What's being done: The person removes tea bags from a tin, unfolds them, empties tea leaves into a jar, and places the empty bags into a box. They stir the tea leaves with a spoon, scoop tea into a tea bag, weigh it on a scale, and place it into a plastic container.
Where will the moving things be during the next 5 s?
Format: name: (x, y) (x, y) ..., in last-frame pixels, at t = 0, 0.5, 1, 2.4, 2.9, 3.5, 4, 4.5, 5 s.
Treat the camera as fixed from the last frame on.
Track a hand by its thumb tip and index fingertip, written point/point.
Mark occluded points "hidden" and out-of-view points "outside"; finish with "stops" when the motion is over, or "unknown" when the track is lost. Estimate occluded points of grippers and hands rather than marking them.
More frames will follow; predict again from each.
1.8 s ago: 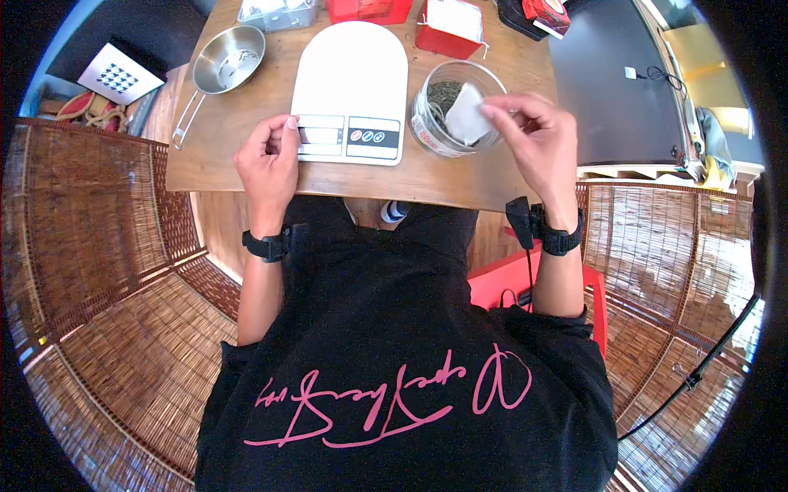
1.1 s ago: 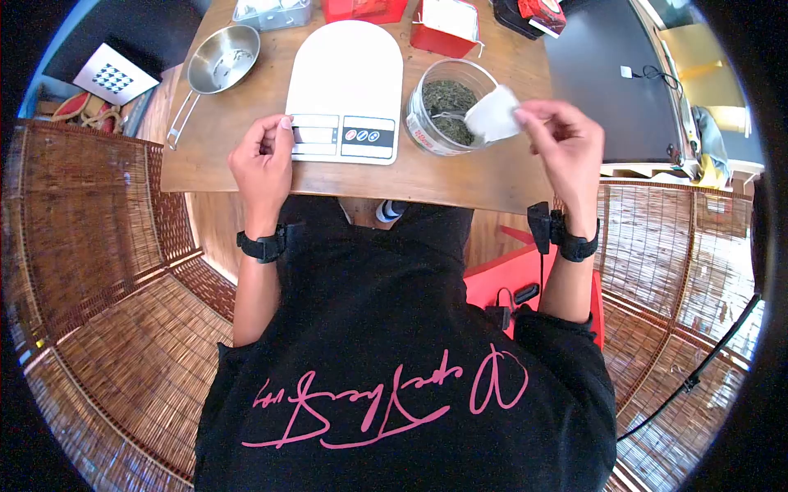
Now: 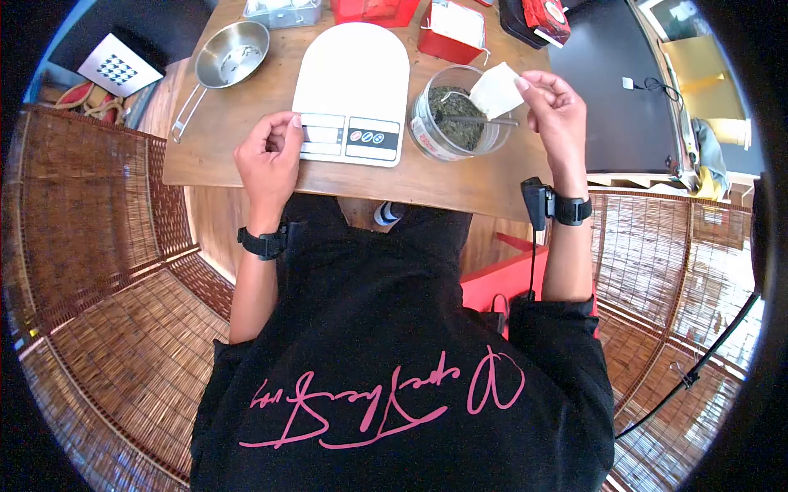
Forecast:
white drawstring tea bag: (497, 91) (496, 93) (498, 104) (503, 74) (515, 72) (506, 69) (499, 75) (488, 79) (496, 84)
left hand: (295, 118)/(294, 116) (455, 113)/(461, 91) (481, 101)/(473, 92) (476, 74)/(467, 74) (483, 78)/(475, 71) (479, 81)/(471, 70) (481, 123)/(471, 115) (468, 136)/(461, 116) (474, 108)/(475, 102)
right hand: (519, 82)/(519, 78) (521, 80)/(516, 78) (521, 92)/(518, 88) (521, 105)/(518, 92) (525, 104)/(522, 93) (519, 102)/(516, 93) (509, 104)/(508, 96) (498, 112)/(497, 104) (503, 105)/(502, 97)

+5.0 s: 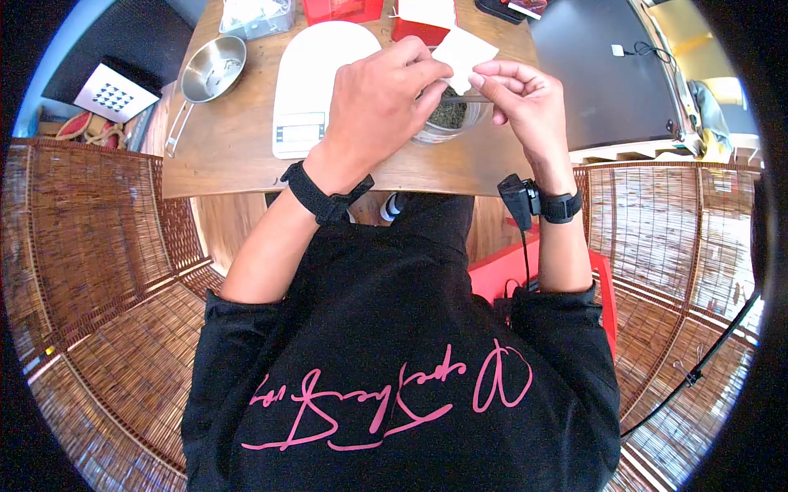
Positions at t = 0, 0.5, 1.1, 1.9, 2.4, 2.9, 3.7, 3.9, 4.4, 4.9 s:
white drawstring tea bag: (463, 57) (459, 72) (461, 83) (447, 71) (466, 59) (465, 57) (485, 14) outside (422, 3) (419, 5)
left hand: (442, 84)/(442, 78) (440, 79)/(435, 73) (440, 97)/(435, 87) (432, 71)/(421, 61) (442, 84)/(445, 71) (447, 67)/(444, 54) (384, 55)/(384, 44) (296, 68)/(295, 57) (231, 108)/(230, 103) (233, 110)/(231, 106)
right hand: (475, 78)/(474, 70) (474, 75)/(470, 69) (471, 72)/(467, 69) (460, 77)/(463, 59) (477, 62)/(473, 70) (480, 71)/(476, 64) (498, 20)/(497, 21) outside (430, 15)/outside (429, 22)/(418, 6)

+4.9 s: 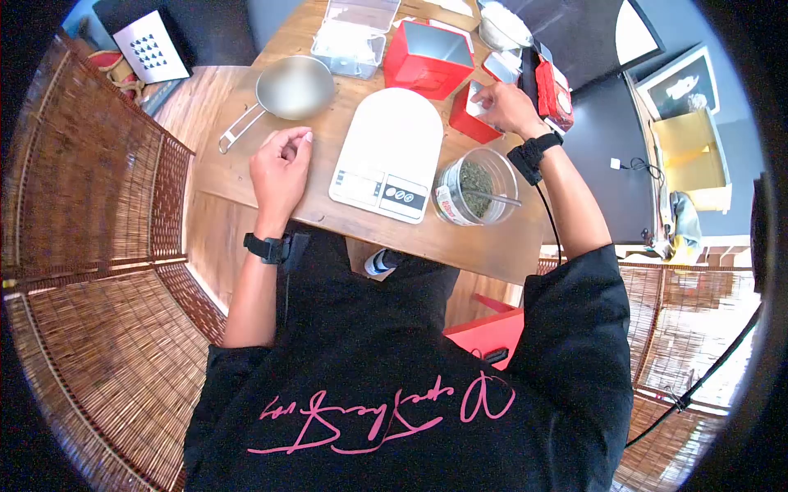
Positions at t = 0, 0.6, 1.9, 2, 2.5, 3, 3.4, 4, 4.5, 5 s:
white drawstring tea bag: hidden hidden (411, 208) (422, 220) (447, 223) (450, 229) (456, 231) (458, 231) (452, 236) (448, 237)
left hand: (307, 137)/(304, 131) (309, 143)/(308, 138) (403, 214)/(402, 196) (411, 219)/(412, 205) (432, 225)/(434, 217) (432, 224)/(435, 216) (439, 231)/(445, 217) (439, 242)/(441, 236) (431, 243)/(431, 238) (430, 240)/(435, 237)
right hand: (483, 119)/(477, 100) (407, 32)/(410, 26) (432, 215)/(434, 210) (443, 226)/(445, 219) (474, 232)/(475, 221) (471, 234)/(473, 224) (475, 232)/(477, 223) (473, 232)/(476, 224) (470, 238)/(472, 228) (461, 243)/(464, 234)

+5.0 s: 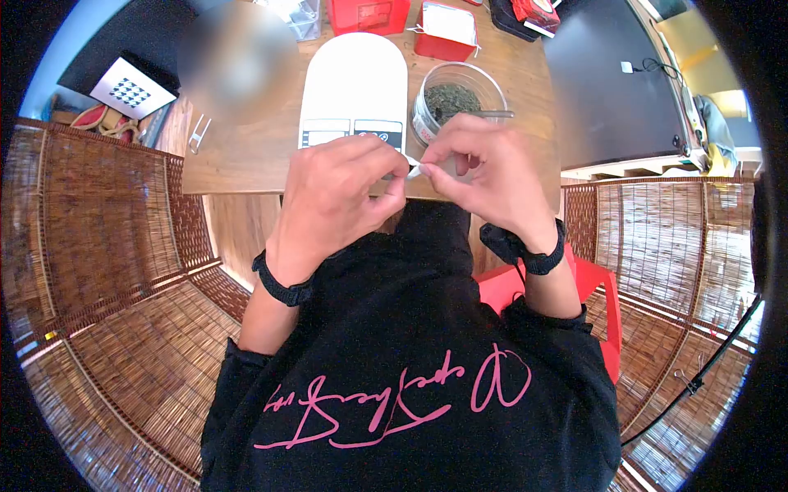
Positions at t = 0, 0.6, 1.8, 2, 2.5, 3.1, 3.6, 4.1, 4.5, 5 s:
white drawstring tea bag: (412, 167) (417, 169) (410, 174) (410, 166) (390, 151) (405, 157) (501, 125) (555, 90) (513, 93) (499, 89)
left hand: (392, 175)/(393, 170) (395, 180)/(404, 173) (403, 164)/(394, 159) (396, 169)/(391, 160) (368, 154)/(375, 140) (366, 150)/(384, 135) (300, 109)/(299, 95) (263, 123)/(262, 115) stops
right hand: (432, 171)/(435, 160) (435, 174)/(437, 167) (421, 169)/(425, 167) (420, 167)/(424, 164) (411, 162)/(402, 152) (428, 159)/(402, 141) (517, 142)/(492, 113) (572, 107)/(574, 95) (529, 99)/(535, 86) (512, 91)/(518, 82)

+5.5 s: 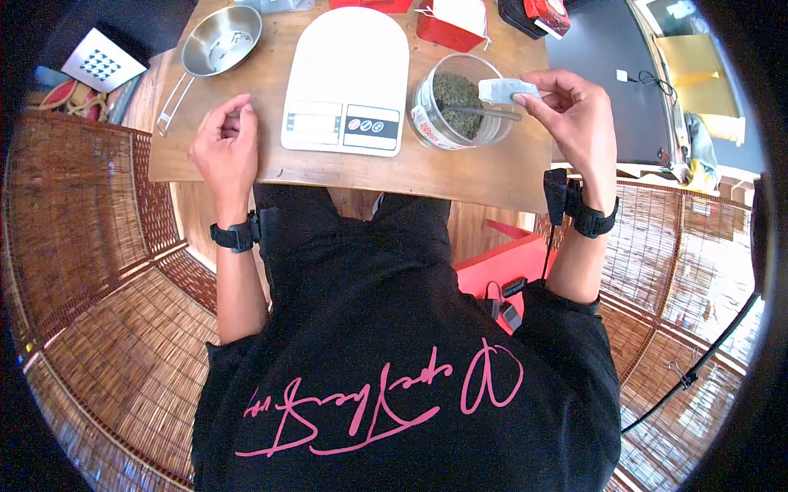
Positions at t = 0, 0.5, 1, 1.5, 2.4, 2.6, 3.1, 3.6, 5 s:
white drawstring tea bag: (507, 91) (508, 90) (505, 96) (497, 97) (497, 94) (496, 98) stops

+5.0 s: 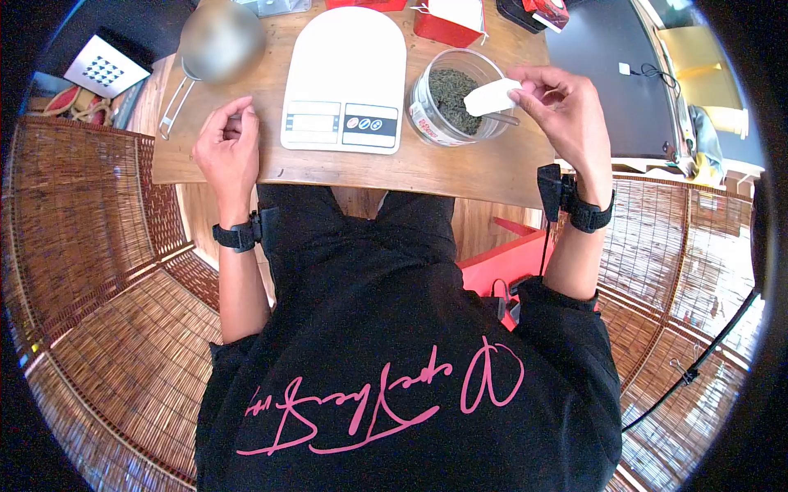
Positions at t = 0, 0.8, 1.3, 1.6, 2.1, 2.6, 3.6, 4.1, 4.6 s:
white drawstring tea bag: (491, 97) (504, 89) (502, 94) (498, 89) (504, 87) (514, 88) (498, 1) (444, 4) (441, 2)
right hand: (516, 92)/(514, 74) (526, 86)/(529, 88) (522, 96)/(524, 83) (522, 89)/(525, 77) (526, 87)/(528, 69) (543, 85)/(543, 68) outside (455, 13)/outside (445, 9)/(450, 13)

